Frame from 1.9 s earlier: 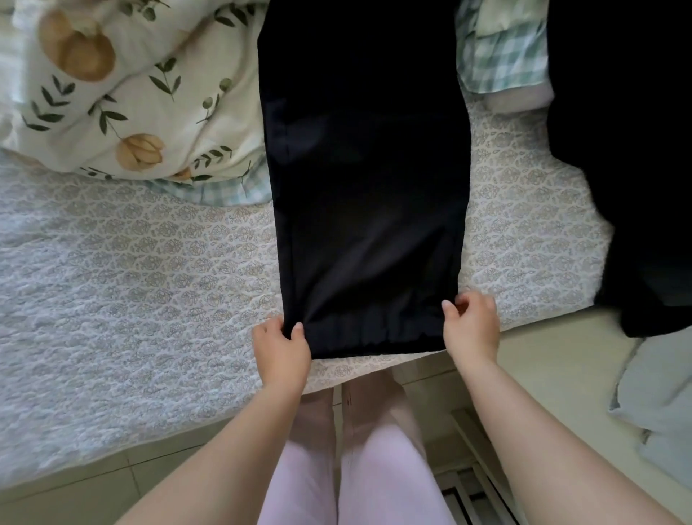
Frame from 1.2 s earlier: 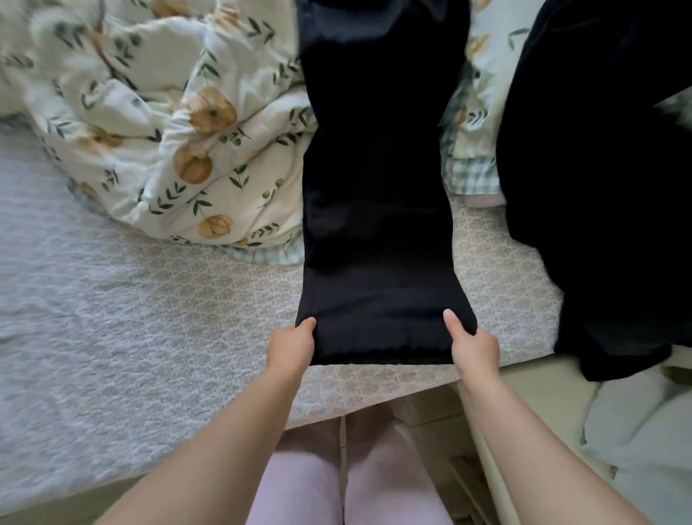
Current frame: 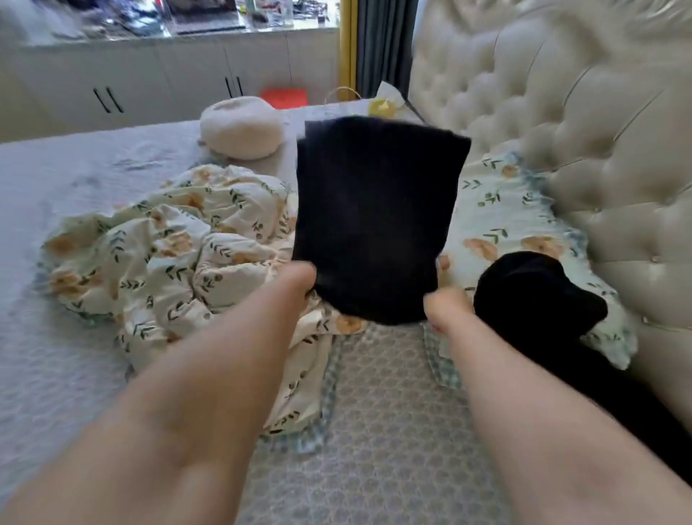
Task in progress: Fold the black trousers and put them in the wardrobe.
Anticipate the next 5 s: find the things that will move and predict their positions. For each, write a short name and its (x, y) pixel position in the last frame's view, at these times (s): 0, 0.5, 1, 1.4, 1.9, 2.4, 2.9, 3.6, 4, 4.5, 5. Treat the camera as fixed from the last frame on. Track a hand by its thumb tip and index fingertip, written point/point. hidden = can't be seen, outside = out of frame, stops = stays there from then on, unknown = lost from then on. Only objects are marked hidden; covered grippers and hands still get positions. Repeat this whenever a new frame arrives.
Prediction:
black trousers: (376, 217) (385, 228) (373, 341) (375, 381) (374, 396) (375, 400) (374, 403) (375, 410) (374, 400) (375, 395) (374, 394)
left hand: (316, 268)/(324, 273) (317, 221)/(323, 227) (317, 484)/(314, 494) outside (318, 494)/(316, 496) outside/(346, 511) outside/(352, 523) outside (336, 498)/(338, 492) (309, 442)/(300, 450) (325, 405)/(314, 400)
right hand: (428, 301)/(427, 308) (460, 221)/(452, 238) (430, 494)/(437, 523) outside (442, 501)/(445, 506) outside/(414, 517) outside outside (421, 482)/(415, 494) (423, 497)/(426, 497) (418, 484)/(420, 481)

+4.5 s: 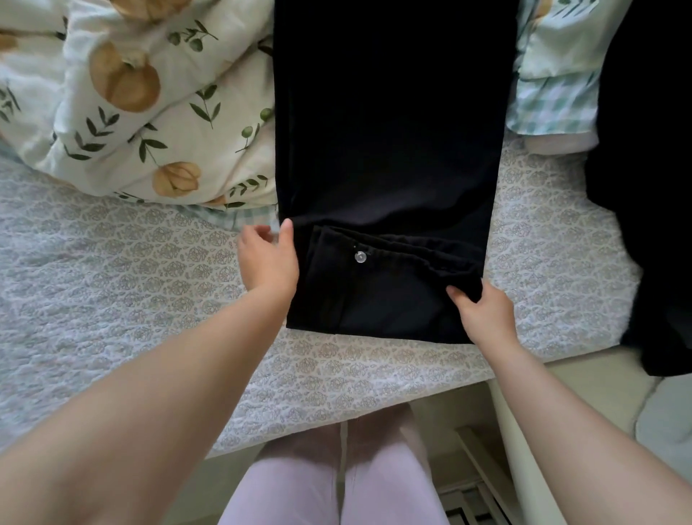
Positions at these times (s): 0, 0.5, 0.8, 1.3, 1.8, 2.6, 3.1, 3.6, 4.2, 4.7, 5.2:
black trousers: (393, 146) (390, 145) (389, 141) (389, 154) (387, 160) (388, 171) (387, 165) (400, 163) (391, 180) (390, 188) (391, 195)
left hand: (284, 216)/(273, 228) (307, 166)/(291, 160) (286, 161)/(278, 154) (320, 305)/(313, 296) (317, 278)/(299, 261) (279, 303)/(314, 264) (288, 275)/(325, 252) (325, 329)/(341, 324) (320, 310)/(320, 306) (307, 313)/(294, 317) (371, 333)/(356, 289)
right hand: (448, 282)/(453, 281) (445, 268)/(450, 264) (442, 257)/(446, 252) (453, 299)/(457, 291) (449, 287)/(452, 290) (489, 309)/(441, 274) (462, 283)/(439, 256) (476, 303)/(475, 312) (463, 288)/(455, 292) (473, 312)/(482, 323) (430, 321)/(427, 278)

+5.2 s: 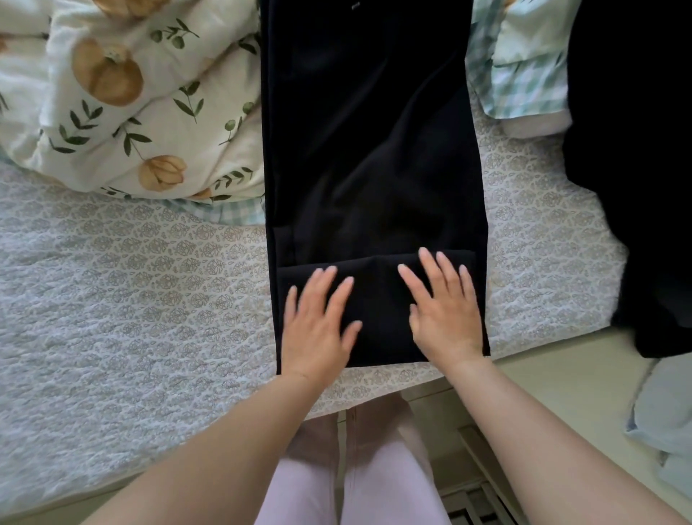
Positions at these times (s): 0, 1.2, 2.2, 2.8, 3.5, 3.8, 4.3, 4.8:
black trousers: (373, 182) (374, 158) (367, 182) (370, 179) (368, 187) (364, 171) (369, 162) (365, 161)
left hand: (358, 320)/(342, 276) (285, 283)/(309, 276) (302, 317)/(294, 296) (289, 177)/(264, 174) (333, 34)/outside outside (372, 2)/outside (392, 12)/(361, 1)
right hand: (418, 307)/(413, 264) (480, 280)/(461, 262) (446, 301)/(452, 299) (450, 172)/(462, 173) (431, 59)/(440, 72) (468, 44)/(457, 39) (404, 11)/(408, 35) outside

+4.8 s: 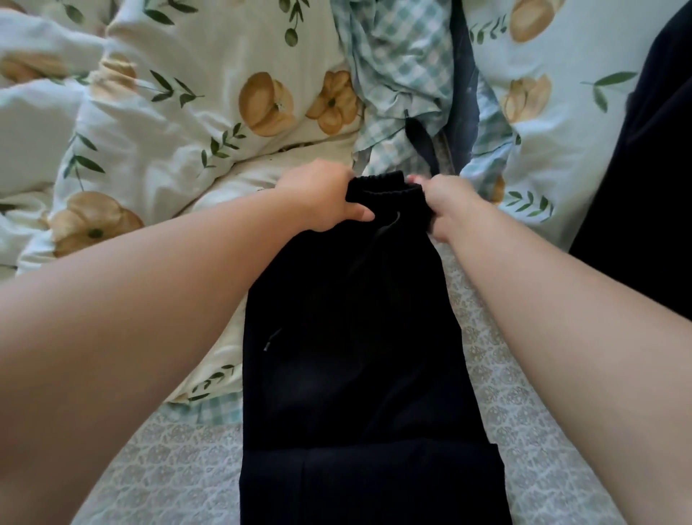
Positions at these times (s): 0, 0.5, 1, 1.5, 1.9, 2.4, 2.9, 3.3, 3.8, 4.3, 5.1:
black trousers: (357, 352) (357, 353) (356, 365) (358, 373) (354, 383) (360, 462) (359, 405) (362, 409) (360, 401) (362, 396) outside
left hand: (375, 209)/(343, 193) (365, 193)/(346, 162) (308, 522)/(311, 461) outside/(290, 502) outside/(294, 518) outside (268, 469)/(260, 446) (266, 420)/(225, 399) (270, 413)/(243, 394) (310, 509)/(313, 450) outside
right hand: (409, 183)/(400, 181) (361, 275)/(353, 242) outside/(396, 485) outside/(456, 499) outside/(451, 524) outside (458, 451)/(469, 425) (466, 413)/(488, 397) (449, 420)/(466, 384) (453, 500)/(417, 445) outside

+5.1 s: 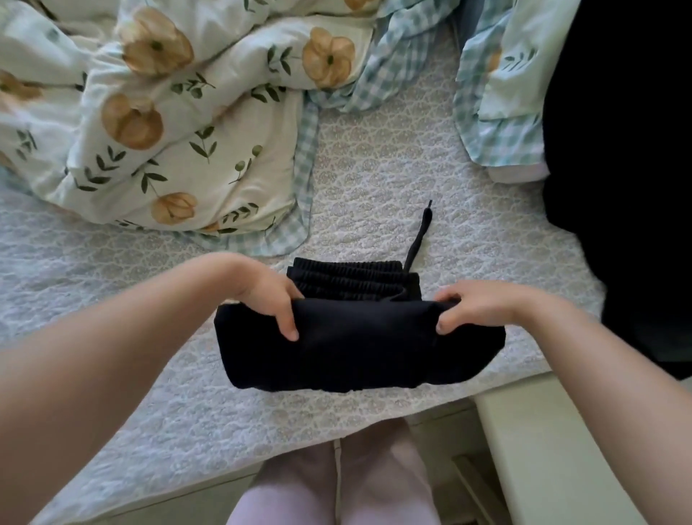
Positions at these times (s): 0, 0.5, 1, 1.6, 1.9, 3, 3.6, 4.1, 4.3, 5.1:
black trousers: (360, 333) (363, 328) (366, 330) (363, 329) (363, 312) (361, 307) (414, 279) outside hidden hidden
left hand: (296, 340)/(309, 329) (349, 325)/(359, 301) (354, 333)/(365, 308) (358, 308)/(349, 287) (350, 270)/(332, 246) (315, 275)/(302, 293) (329, 199)/(312, 243) unknown
right hand: (437, 331)/(438, 329) (406, 241)/(420, 255) (422, 298)/(439, 296) (375, 324)/(375, 311) (385, 265)/(399, 247) (415, 289)/(404, 302) (521, 290)/(480, 293) unknown

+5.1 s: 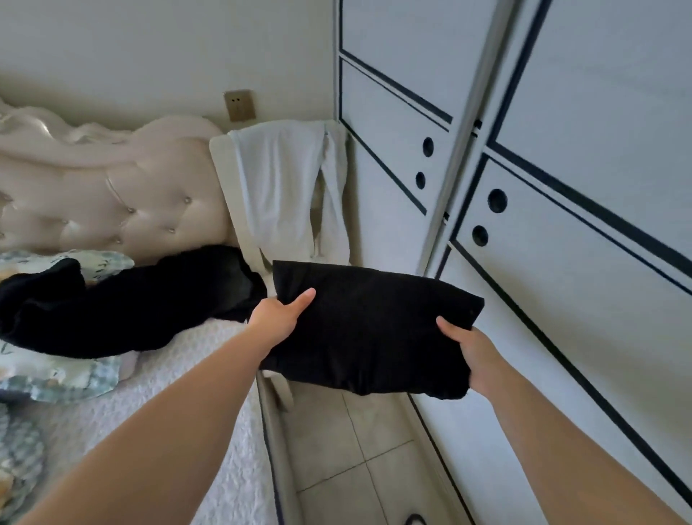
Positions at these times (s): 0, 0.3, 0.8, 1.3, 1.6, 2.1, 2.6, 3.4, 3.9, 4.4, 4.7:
black trousers: (371, 329) (429, 390) outside outside outside hidden hidden hidden hidden hidden hidden
left hand: (311, 286)/(297, 307) (369, 326)/(346, 349) (489, 463)/(449, 468) outside outside unknown
right hand: (433, 320)/(427, 318) (507, 397)/(496, 387) outside outside unknown

